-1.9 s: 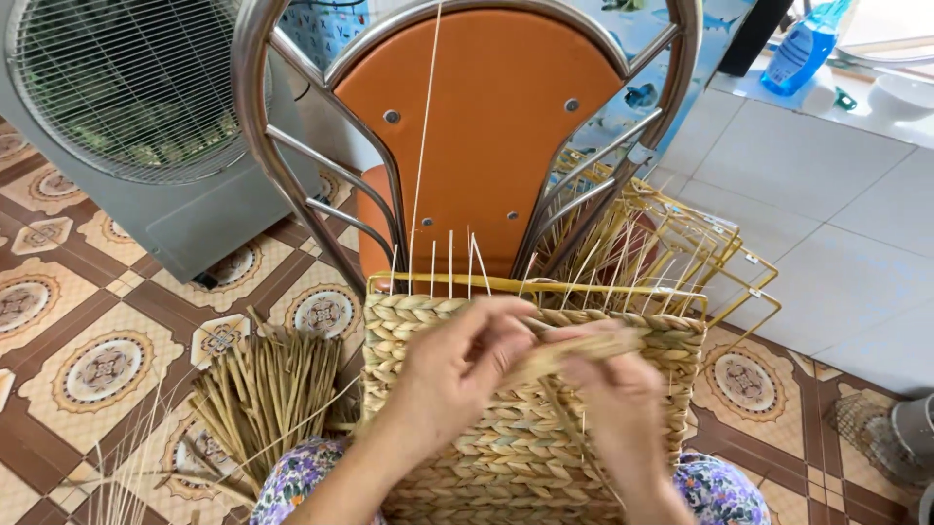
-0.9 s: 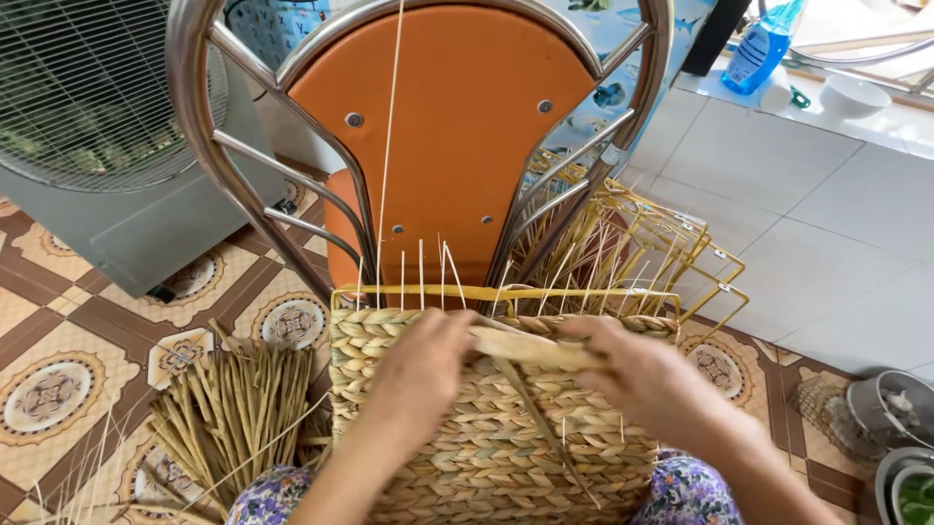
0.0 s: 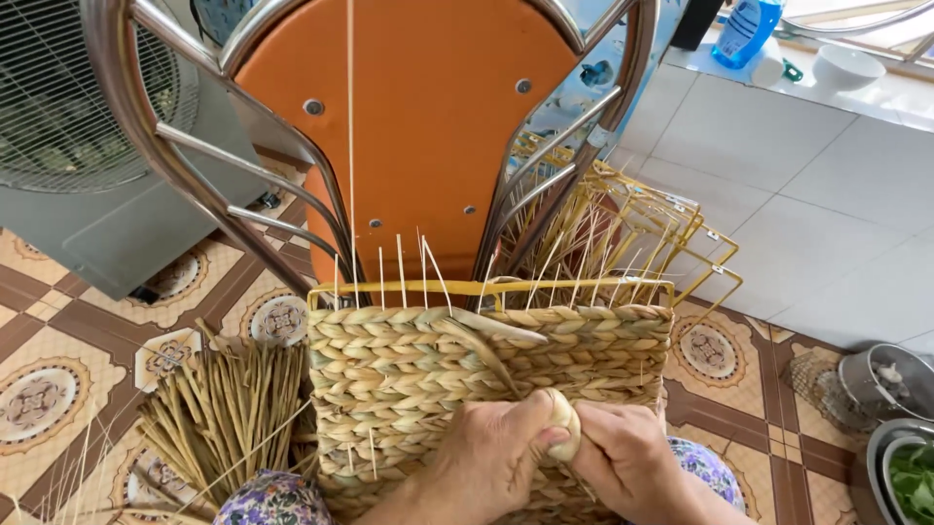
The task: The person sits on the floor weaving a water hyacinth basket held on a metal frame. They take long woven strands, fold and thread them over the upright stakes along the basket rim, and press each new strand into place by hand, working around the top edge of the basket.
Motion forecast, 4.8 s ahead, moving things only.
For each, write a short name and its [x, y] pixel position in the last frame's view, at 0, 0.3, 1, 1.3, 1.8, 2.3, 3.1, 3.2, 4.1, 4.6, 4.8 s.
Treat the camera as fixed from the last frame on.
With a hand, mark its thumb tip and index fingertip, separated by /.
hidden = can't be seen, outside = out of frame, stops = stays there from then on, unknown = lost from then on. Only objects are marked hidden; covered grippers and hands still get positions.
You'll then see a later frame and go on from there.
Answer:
long pale water hyacinth strand: [563, 426] [518, 334] [590, 367] [569, 413] [562, 387] [649, 369] [634, 358] [611, 350] [618, 367] [606, 374] [620, 376]
left hand: [568, 432]/[549, 424] [486, 342]/[505, 348] [536, 432]/[542, 429] [567, 430]/[573, 414] [569, 401]/[565, 428] [568, 429]/[546, 459] [502, 429]/[497, 434] [495, 400]/[489, 412] [439, 326]/[428, 320] [450, 340]/[438, 334] [451, 300]/[437, 295]
right hand: [560, 437]/[577, 444] [563, 367]/[547, 366] [648, 329]/[641, 304] [607, 433]/[619, 443] [590, 396]/[611, 414] [732, 260]/[761, 288] [757, 273]/[766, 277] [704, 300]/[706, 268] [491, 321]/[496, 307] [462, 322]/[467, 310] [480, 333]/[495, 318]

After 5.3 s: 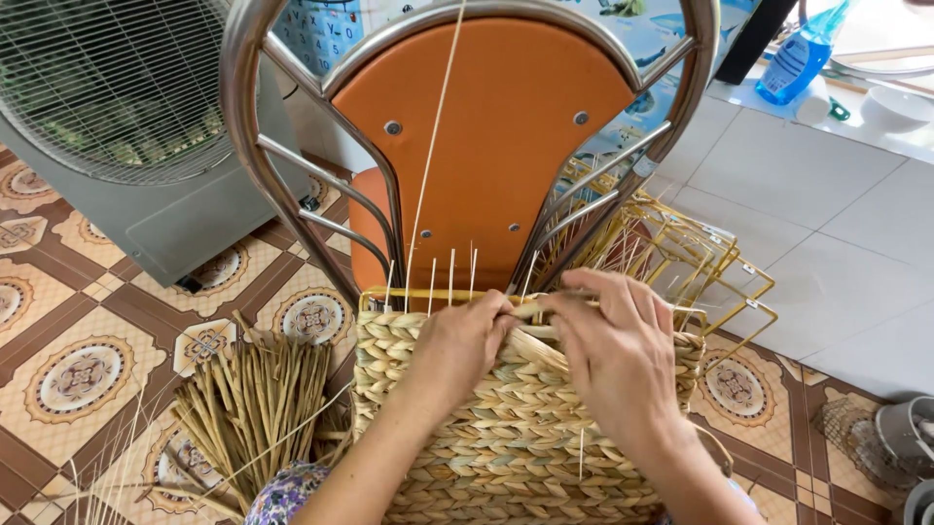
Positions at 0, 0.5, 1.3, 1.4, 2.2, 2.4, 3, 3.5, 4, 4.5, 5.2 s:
woven water hyacinth basket on yellow metal frame: [518, 420] [520, 422] [519, 429] [521, 429] [533, 395] [536, 398] [534, 415] [558, 438] [549, 436] [544, 430] [542, 419]
long pale water hyacinth strand: [547, 354] [670, 417] [664, 418] [688, 394] [645, 220] [630, 200] [609, 171] [288, 274] [317, 391] [296, 277] [375, 396]
thin olive-brown water hyacinth strand: [533, 308] [527, 294] [645, 328] [678, 327] [735, 347] [737, 358] [609, 402] [626, 467] [613, 477] [602, 448] [571, 437]
left hand: [516, 328]/[510, 329] [503, 311]/[499, 322] [509, 302]/[501, 297] [509, 298]/[505, 298] [527, 326]/[517, 314] [529, 331]/[517, 317] [526, 326]/[509, 304] [568, 366]/[553, 333] [559, 353]/[554, 331] [560, 351]/[559, 331] [540, 320]/[531, 314]
right hand: [555, 323]/[549, 307] [526, 331]/[526, 315] [533, 368]/[548, 338] [550, 352]/[551, 325] [541, 289]/[526, 268] [539, 303]/[522, 279] [539, 321]/[523, 291] [634, 343]/[614, 308] [563, 290]/[535, 295] [558, 315]/[543, 321] [576, 300]/[568, 302]

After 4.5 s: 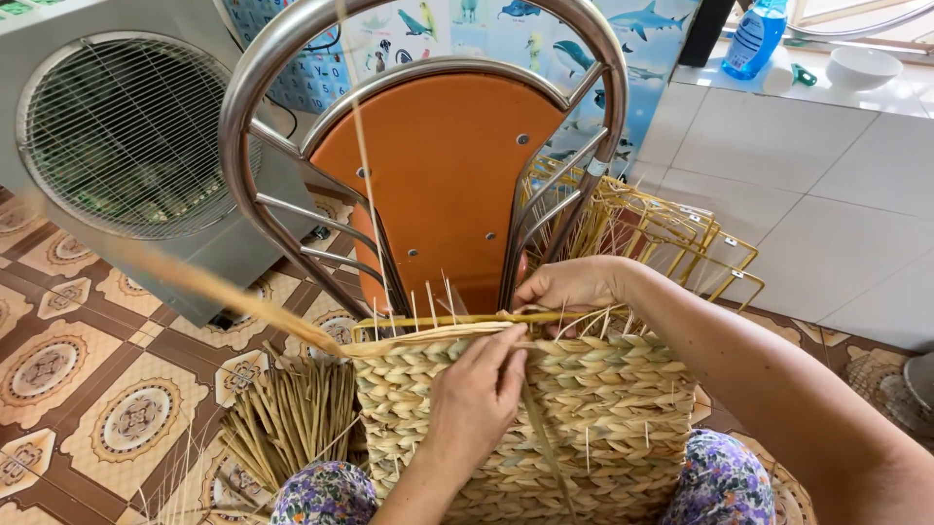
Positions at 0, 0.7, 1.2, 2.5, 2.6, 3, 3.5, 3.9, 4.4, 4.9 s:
woven water hyacinth basket on yellow metal frame: [522, 430] [518, 421] [513, 422] [516, 423] [521, 424] [514, 414] [509, 428] [510, 427] [515, 411] [522, 412]
long pale water hyacinth strand: [285, 321] [374, 416] [546, 284] [563, 314] [569, 317] [571, 313] [554, 315] [541, 316] [428, 317] [601, 376]
thin olive-brown water hyacinth strand: [543, 437] [528, 432] [522, 428] [559, 445] [566, 448] [556, 439] [542, 439] [540, 419] stops
left hand: [518, 358]/[517, 340] [505, 332]/[497, 328] [502, 325]/[494, 319] [530, 338]/[528, 323] [538, 334]/[534, 319] [533, 330]/[527, 322] [516, 339]/[520, 322] [538, 344]/[517, 331] [389, 325]/[415, 327] [594, 377]/[610, 370]
right hand: [528, 325]/[517, 332] [555, 307]/[550, 310] [586, 289]/[582, 285] [567, 308]/[557, 320] [567, 306]/[558, 317] [552, 294]/[530, 289] [596, 245]/[585, 236] [562, 348]/[546, 341] [558, 352]/[544, 336] [546, 377]/[559, 323]

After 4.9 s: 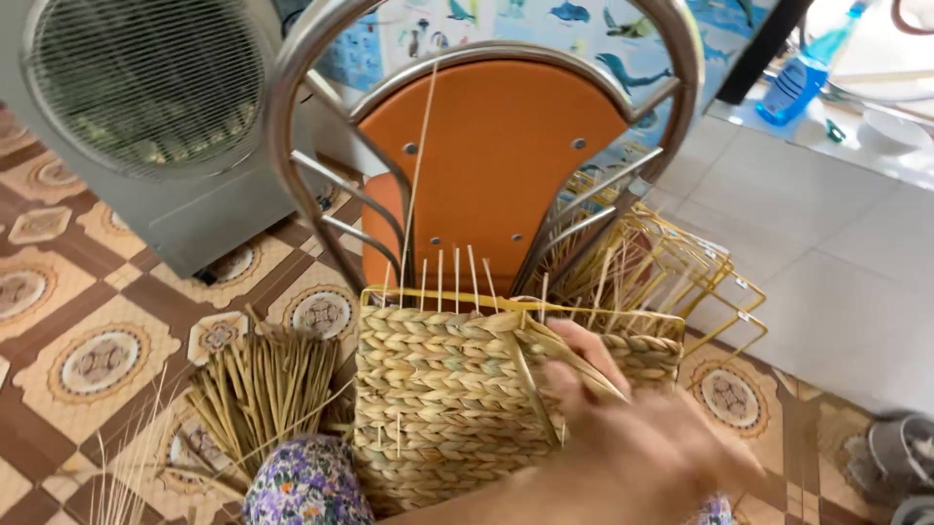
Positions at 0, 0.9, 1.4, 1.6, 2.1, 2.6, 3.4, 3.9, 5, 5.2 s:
woven water hyacinth basket on yellow metal frame: [511, 413] [498, 419] [494, 420] [497, 418] [492, 420] [493, 416] [498, 411] [491, 416] stops
long pale water hyacinth strand: [598, 382] [609, 402] [608, 395] [683, 367] [534, 369] [577, 394] [610, 299] [641, 350] [573, 338] [580, 331]
thin olive-brown water hyacinth strand: [536, 401] [536, 401] [532, 339] [551, 331] [543, 305] [554, 323] [557, 326] hidden [583, 329] [599, 314]
left hand: [600, 386]/[616, 380] [465, 356]/[505, 332] [507, 330]/[506, 322] [502, 329]/[507, 319] [515, 316]/[509, 317] [515, 316]/[526, 308] [528, 313]/[520, 311] [534, 310]/[533, 322] [541, 304]/[541, 308] [561, 326]/[557, 328]
right hand: [537, 377]/[554, 324] [625, 399]/[595, 382] [558, 412]/[540, 389] [588, 318]/[575, 296] [524, 335]/[519, 325] [574, 329]/[589, 323] [567, 311]/[555, 292] [544, 333]/[542, 323] [585, 365]/[592, 355] [593, 321]/[593, 307]

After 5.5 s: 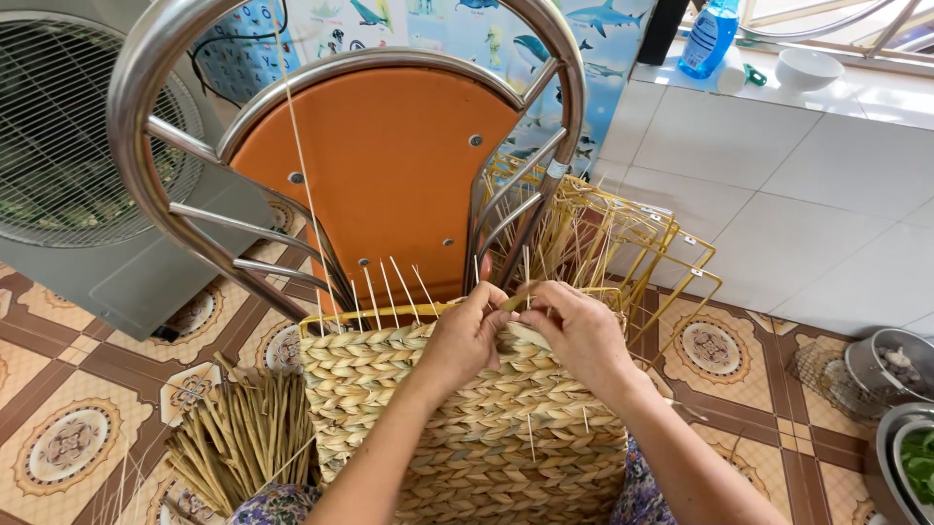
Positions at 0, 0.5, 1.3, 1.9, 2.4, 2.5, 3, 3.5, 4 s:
long pale water hyacinth strand: [533, 338] [576, 373] [551, 340] [630, 322] [649, 284] [682, 223] [581, 320] [595, 321] [580, 335]
thin olive-brown water hyacinth strand: [521, 296] [550, 309] [547, 326] [565, 357] [558, 364] [556, 362] [544, 345] [548, 345] [551, 299]
left hand: [509, 308]/[505, 314] [534, 313]/[535, 301] [519, 304]/[518, 296] [528, 316]/[525, 308] [531, 304]/[526, 312] [532, 306]/[532, 304] [544, 306]/[545, 309] [539, 299]/[532, 287] [542, 307]/[533, 310]
right hand: [532, 312]/[532, 294] [558, 314]/[566, 297] [567, 357]/[576, 346] [543, 311]/[539, 296] [579, 316]/[576, 277] [594, 308]/[598, 258] [608, 327]/[623, 326] [567, 355]/[577, 342] [590, 298]/[568, 289]

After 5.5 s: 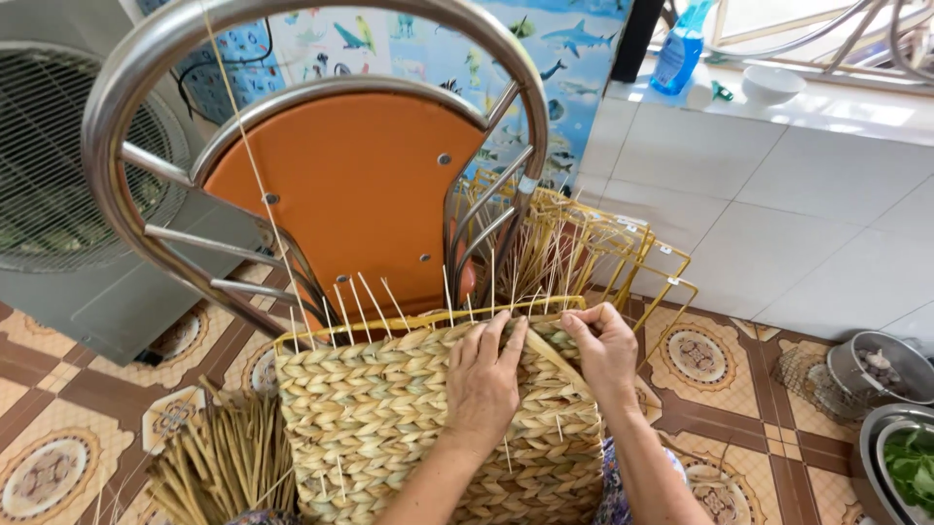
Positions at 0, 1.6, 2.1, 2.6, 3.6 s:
woven water hyacinth basket on yellow metal frame: [442, 427] [422, 471] stops
long pale water hyacinth strand: [562, 365] hidden hidden hidden [549, 413]
long tan-green water hyacinth strand: hidden hidden outside outside [633, 439]
left hand: [508, 357]/[520, 318] outside outside outside [510, 447]/[514, 407]

